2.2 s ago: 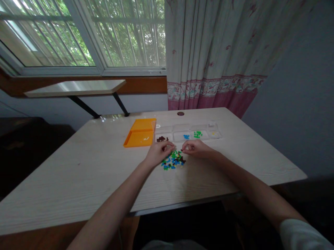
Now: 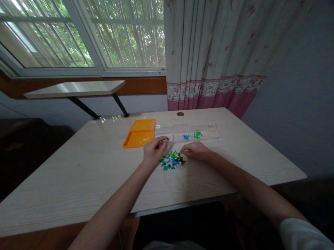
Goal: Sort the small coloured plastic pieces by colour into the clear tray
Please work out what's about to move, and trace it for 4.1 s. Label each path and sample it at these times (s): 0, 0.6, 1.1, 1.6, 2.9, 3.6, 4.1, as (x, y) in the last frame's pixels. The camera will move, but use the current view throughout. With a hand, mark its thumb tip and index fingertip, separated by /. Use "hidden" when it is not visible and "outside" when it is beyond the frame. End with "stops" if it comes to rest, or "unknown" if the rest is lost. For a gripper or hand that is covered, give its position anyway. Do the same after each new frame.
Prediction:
small green plastic piece: hidden hidden (178, 149) (178, 149) (189, 135) (202, 130) hidden
left hand: (167, 142)/(167, 140) (163, 138)/(163, 138) (174, 150)/(175, 149) (175, 150)/(176, 150) (168, 152)/(172, 151) stops
right hand: (183, 152)/(181, 153) (183, 152)/(181, 152) (182, 150)/(181, 148) (181, 151)/(180, 148) (191, 137)/(190, 137) (203, 130)/(203, 130) (187, 144)/(186, 144)

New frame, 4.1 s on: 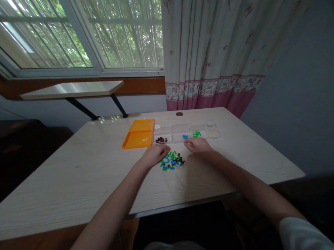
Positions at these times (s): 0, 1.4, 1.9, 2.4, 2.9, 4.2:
small green plastic piece: hidden (182, 143) (184, 140) (186, 138) (198, 132) hidden
left hand: (167, 152)/(170, 150) (169, 150)/(170, 150) (170, 154)/(173, 153) (170, 154)/(172, 154) (169, 153)/(173, 153) (175, 150)/(177, 150)
right hand: (186, 144)/(185, 144) (184, 145)/(182, 144) (186, 142)/(184, 140) (187, 140)/(186, 139) (201, 132)/(199, 131) (178, 152)/(176, 152)

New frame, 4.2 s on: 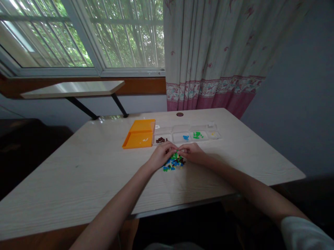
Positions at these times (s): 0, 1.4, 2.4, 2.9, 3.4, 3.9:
small green plastic piece: (177, 151) (189, 135) hidden hidden hidden hidden
small green plastic piece: hidden hidden (176, 151) (183, 142) (191, 135) (198, 131)
right hand: (178, 153)/(177, 153) (191, 137)/(188, 136) (178, 153)/(176, 149) (184, 144)/(183, 142) (192, 136)/(191, 134) (199, 132)/(199, 131)

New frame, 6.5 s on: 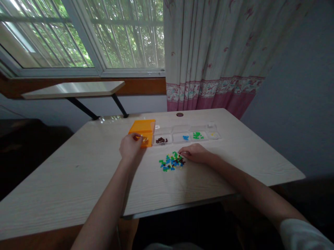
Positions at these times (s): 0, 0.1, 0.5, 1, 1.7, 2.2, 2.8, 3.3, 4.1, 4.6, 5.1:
small brown plastic piece: hidden hidden (178, 148) (177, 150) (177, 149) (168, 140) (161, 137) hidden hidden hidden hidden
small green plastic piece: hidden hidden hidden hidden hidden hidden hidden hidden (176, 151) (186, 138) (186, 138)
left hand: (142, 137)/(140, 138) (142, 138)/(141, 137) (168, 148)/(170, 146) (176, 152)/(176, 151) (175, 151)/(176, 149) (167, 142)/(168, 140) (160, 138)/(159, 137) (170, 149)/(171, 148) (174, 153)/(175, 153) (166, 150)/(168, 150) (167, 154)/(173, 154)
right hand: (183, 154)/(179, 153) (183, 154)/(179, 153) (179, 149)/(179, 149) (177, 151)/(177, 151) (178, 150)/(177, 149) (181, 154)/(175, 152) (181, 155)/(179, 152) (180, 153)/(180, 152) (179, 153)/(177, 151) (187, 140)/(186, 139) (188, 139)/(187, 138)

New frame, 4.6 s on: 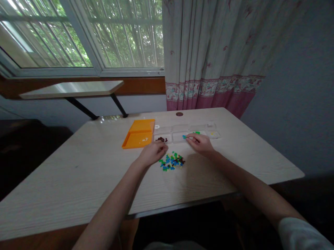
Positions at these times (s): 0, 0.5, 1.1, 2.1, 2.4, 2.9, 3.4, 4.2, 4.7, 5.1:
small green plastic piece: (185, 137) (185, 137) (198, 131) hidden hidden hidden hidden hidden hidden hidden
small white plastic piece: hidden hidden hidden (177, 148) (176, 148) (168, 139) (162, 136) (155, 136) hidden hidden
left hand: (165, 149)/(167, 149) (167, 154)/(172, 154) (169, 155)/(173, 156) (176, 151)/(176, 150) (175, 150)/(175, 149) (166, 140)/(167, 140) (161, 137)/(161, 136) (153, 138)/(155, 137) (170, 152)/(174, 153) (169, 155)/(176, 155)
right hand: (187, 139)/(185, 138) (188, 138)/(186, 137) (200, 132)/(199, 131) (177, 150)/(177, 150) (178, 150)/(178, 149) (181, 155)/(174, 155) (180, 156)/(175, 155) (180, 154)/(176, 153) (179, 155)/(178, 154) (182, 154)/(177, 154)

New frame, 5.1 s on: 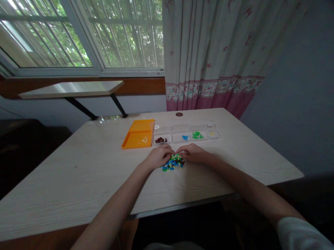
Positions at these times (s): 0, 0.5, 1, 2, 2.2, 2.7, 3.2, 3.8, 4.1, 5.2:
small green plastic piece: hidden (177, 155) (176, 151) (181, 141) (189, 133) (196, 131) (198, 133) hidden hidden hidden
small green plastic piece: hidden hidden hidden hidden hidden hidden hidden (176, 151) (177, 147) (187, 136)
left hand: (169, 155)/(176, 156) (174, 156)/(176, 156) (175, 153)/(176, 153) (173, 154)/(175, 152) (171, 157)/(173, 156) (171, 154)/(173, 155) (170, 155)/(173, 154) (175, 153)/(175, 151) (174, 151)/(175, 148) (169, 155)/(177, 154)
right hand: (182, 154)/(177, 154) (180, 156)/(179, 155) (179, 153)/(178, 151) (184, 144)/(184, 143) (192, 135)/(190, 134) (197, 132)/(195, 131) (200, 133)/(198, 132) (176, 154)/(176, 151) (179, 149)/(178, 147) (189, 138)/(187, 136)

